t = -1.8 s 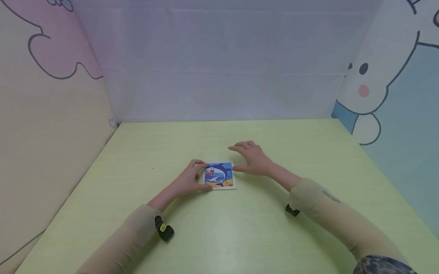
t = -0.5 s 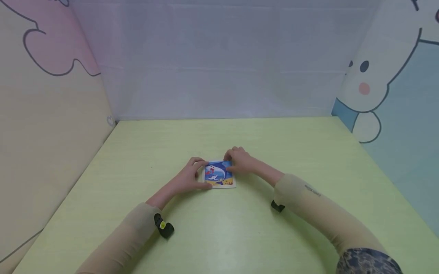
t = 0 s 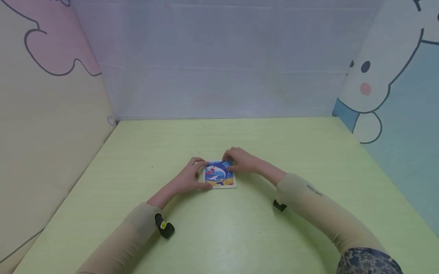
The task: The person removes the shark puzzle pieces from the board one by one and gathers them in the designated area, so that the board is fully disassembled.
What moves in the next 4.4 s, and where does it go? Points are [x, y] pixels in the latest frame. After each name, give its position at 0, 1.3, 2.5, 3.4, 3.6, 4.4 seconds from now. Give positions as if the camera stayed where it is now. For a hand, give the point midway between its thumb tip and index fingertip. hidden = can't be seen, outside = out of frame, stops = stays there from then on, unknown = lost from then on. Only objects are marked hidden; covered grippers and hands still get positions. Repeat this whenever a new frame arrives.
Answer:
light blue corner puzzle piece: [228, 164] [248, 152] [282, 153] stops
right hand: [224, 165] [246, 152] [281, 152] stops

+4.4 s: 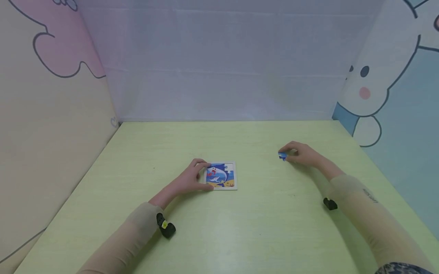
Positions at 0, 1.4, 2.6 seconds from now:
right hand: [282, 155] [244, 158] [224, 169]

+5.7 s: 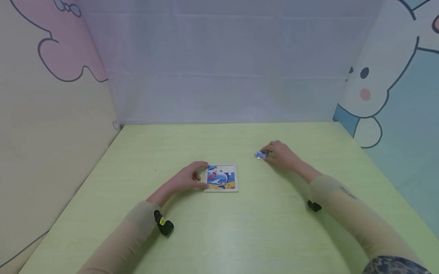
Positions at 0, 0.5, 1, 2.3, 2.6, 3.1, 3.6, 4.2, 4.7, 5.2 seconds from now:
right hand: [261, 156] [267, 157] [268, 157] [267, 156] [267, 156] [263, 156] [234, 158] [217, 171] [216, 175] [213, 168]

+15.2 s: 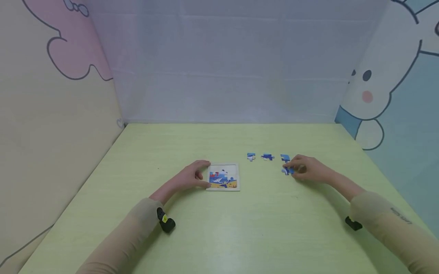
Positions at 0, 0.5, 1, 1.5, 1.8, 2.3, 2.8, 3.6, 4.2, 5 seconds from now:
right hand: [288, 171] [289, 173] [289, 173] [289, 173] [289, 173] [289, 174] [272, 165] [229, 165] [224, 175] [223, 175]

